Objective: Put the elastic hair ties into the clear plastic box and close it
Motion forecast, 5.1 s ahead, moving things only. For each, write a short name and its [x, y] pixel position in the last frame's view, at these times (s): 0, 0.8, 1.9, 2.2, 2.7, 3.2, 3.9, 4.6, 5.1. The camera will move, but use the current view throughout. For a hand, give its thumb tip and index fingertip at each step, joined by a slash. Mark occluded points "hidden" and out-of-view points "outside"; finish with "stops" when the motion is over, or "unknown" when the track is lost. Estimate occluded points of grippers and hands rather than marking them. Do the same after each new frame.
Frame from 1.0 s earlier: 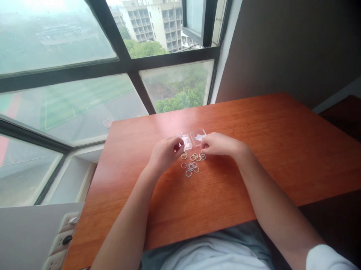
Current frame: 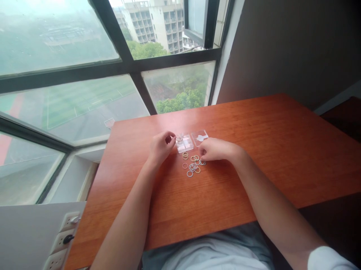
left hand: [175, 139]/[175, 139] [177, 147]/[179, 146] [176, 150]/[178, 154] [179, 153]/[182, 156] [183, 161]/[184, 165] [182, 147]/[184, 148] [176, 139]/[177, 139] [174, 149]/[176, 152] [182, 157]/[185, 158]
right hand: [205, 158]/[204, 160] [201, 156]/[201, 157] [193, 136]/[193, 137] [192, 135]/[191, 136] [193, 135]/[191, 136] [194, 135]/[194, 136] [190, 142]/[188, 143] [190, 156]/[189, 158] [192, 139]/[191, 138]

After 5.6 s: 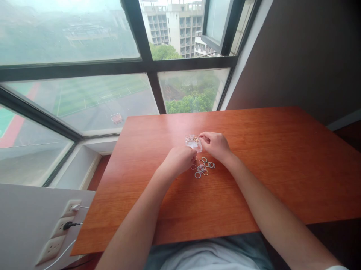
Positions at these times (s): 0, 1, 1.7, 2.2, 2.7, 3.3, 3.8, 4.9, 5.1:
yellow hair tie: [205, 173] [205, 173] [202, 169] [199, 167] [200, 138] hidden hidden hidden hidden
pale green hair tie: [210, 164] [210, 164] [210, 164] [210, 164] [210, 164] [210, 164] [210, 164] [204, 144] [197, 143]
left hand: [192, 159]/[192, 164] [192, 140]/[193, 141] [182, 140]/[184, 140] [182, 140]/[184, 135] [187, 141]/[187, 137] [184, 144]/[186, 144] [188, 159]/[191, 162] stops
right hand: [201, 139]/[199, 139] [209, 155]/[208, 158] [202, 173]/[201, 173] [204, 169]/[205, 173] [204, 139]/[202, 140] [207, 144]/[206, 146] [215, 160]/[212, 163] [207, 147]/[205, 148] [200, 144]/[199, 145]

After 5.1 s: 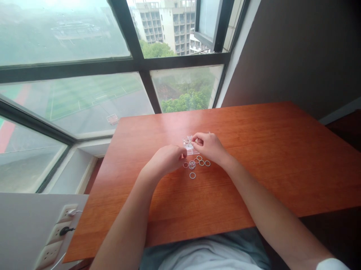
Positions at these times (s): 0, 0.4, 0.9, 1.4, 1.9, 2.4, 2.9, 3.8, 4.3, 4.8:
pale green hair tie: [199, 158] [199, 158] [199, 158] [199, 158] [198, 157] [199, 156] [190, 148] hidden hidden hidden
left hand: [182, 160]/[184, 162] [191, 160]/[193, 160] [200, 164]/[198, 167] [184, 148]/[185, 152] [181, 147]/[181, 150] [181, 149]/[180, 154] [181, 151]/[179, 157] [206, 166]/[205, 170] [185, 148]/[187, 150] [179, 145]/[180, 147]
right hand: [194, 143]/[194, 144] [197, 140]/[196, 141] [199, 140]/[198, 140] [207, 149]/[205, 152] [205, 158]/[200, 161] [206, 160]/[205, 163] [194, 148]/[192, 149] [202, 141]/[201, 142] [202, 142]/[200, 142] [196, 157]/[193, 161]

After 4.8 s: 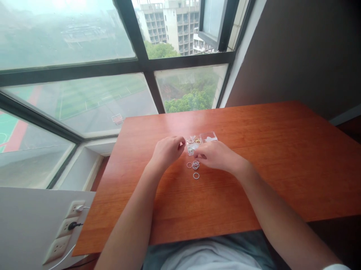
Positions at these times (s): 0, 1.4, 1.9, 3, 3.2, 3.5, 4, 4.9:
pale green hair tie: [196, 175] [195, 166] hidden [194, 158] hidden hidden hidden hidden
left hand: [182, 145]/[184, 147] [193, 157]/[193, 160] [192, 163]/[192, 168] [190, 161]/[191, 166] [187, 151]/[189, 154] [188, 149]/[189, 151] [188, 163]/[189, 167] [179, 152]/[179, 155]
right hand: [200, 157]/[196, 161] [203, 140]/[201, 140] [202, 140]/[201, 140] [202, 140]/[201, 140] [202, 140]/[201, 140] [202, 140]/[201, 140] [201, 145]/[199, 146] [198, 161]/[197, 164]

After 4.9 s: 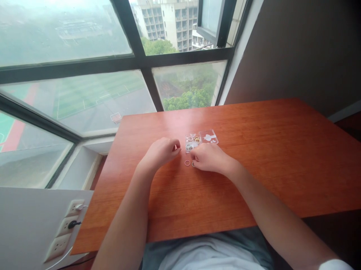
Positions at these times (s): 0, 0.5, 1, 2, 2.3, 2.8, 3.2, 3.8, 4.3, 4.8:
pale green hair tie: [193, 163] [192, 164] [192, 146] hidden hidden hidden hidden hidden hidden hidden
pink hair tie: [199, 158] [199, 158] [199, 158] [198, 159] [199, 146] hidden hidden hidden hidden hidden
pink hair tie: [187, 163] [187, 163] [187, 163] [187, 163] [187, 162] [187, 155] [198, 144] hidden hidden hidden
lavender hair tie: [201, 162] [201, 162] [201, 162] [201, 162] [201, 162] [201, 162] [201, 162] [204, 166] [200, 147] hidden
left hand: [178, 150]/[178, 153] [179, 153]/[181, 156] [183, 158]/[184, 163] [184, 161]/[182, 165] [184, 160]/[183, 164] [185, 156]/[183, 159] [196, 143]/[196, 144] [191, 154]/[192, 158] [192, 160]/[191, 166] [198, 166]/[196, 168]
right hand: [197, 159]/[196, 162] [195, 161]/[195, 163] [198, 144]/[194, 145] [201, 160]/[202, 159] [201, 146]/[201, 146] [206, 140]/[205, 141] [207, 142]/[205, 144] [203, 166]/[202, 164] [203, 150]/[201, 152] [204, 139]/[201, 139]

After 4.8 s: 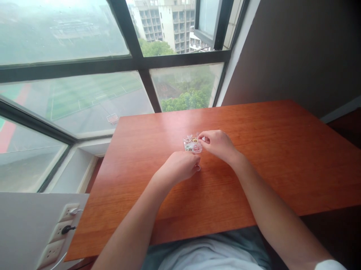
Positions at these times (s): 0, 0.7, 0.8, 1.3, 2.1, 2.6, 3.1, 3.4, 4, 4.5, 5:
left hand: [196, 167]/[194, 169] [195, 147]/[195, 147] [193, 146]/[194, 146] [189, 143]/[184, 135] [190, 154]/[186, 137] [191, 154]/[187, 138] [191, 154]/[186, 133] stops
right hand: [201, 140]/[199, 141] [203, 140]/[201, 141] [203, 140]/[201, 141] [213, 135]/[213, 137] [213, 140]/[211, 137] [194, 149]/[190, 143] [192, 152]/[186, 140] [191, 152]/[185, 139] [191, 151]/[186, 144] stops

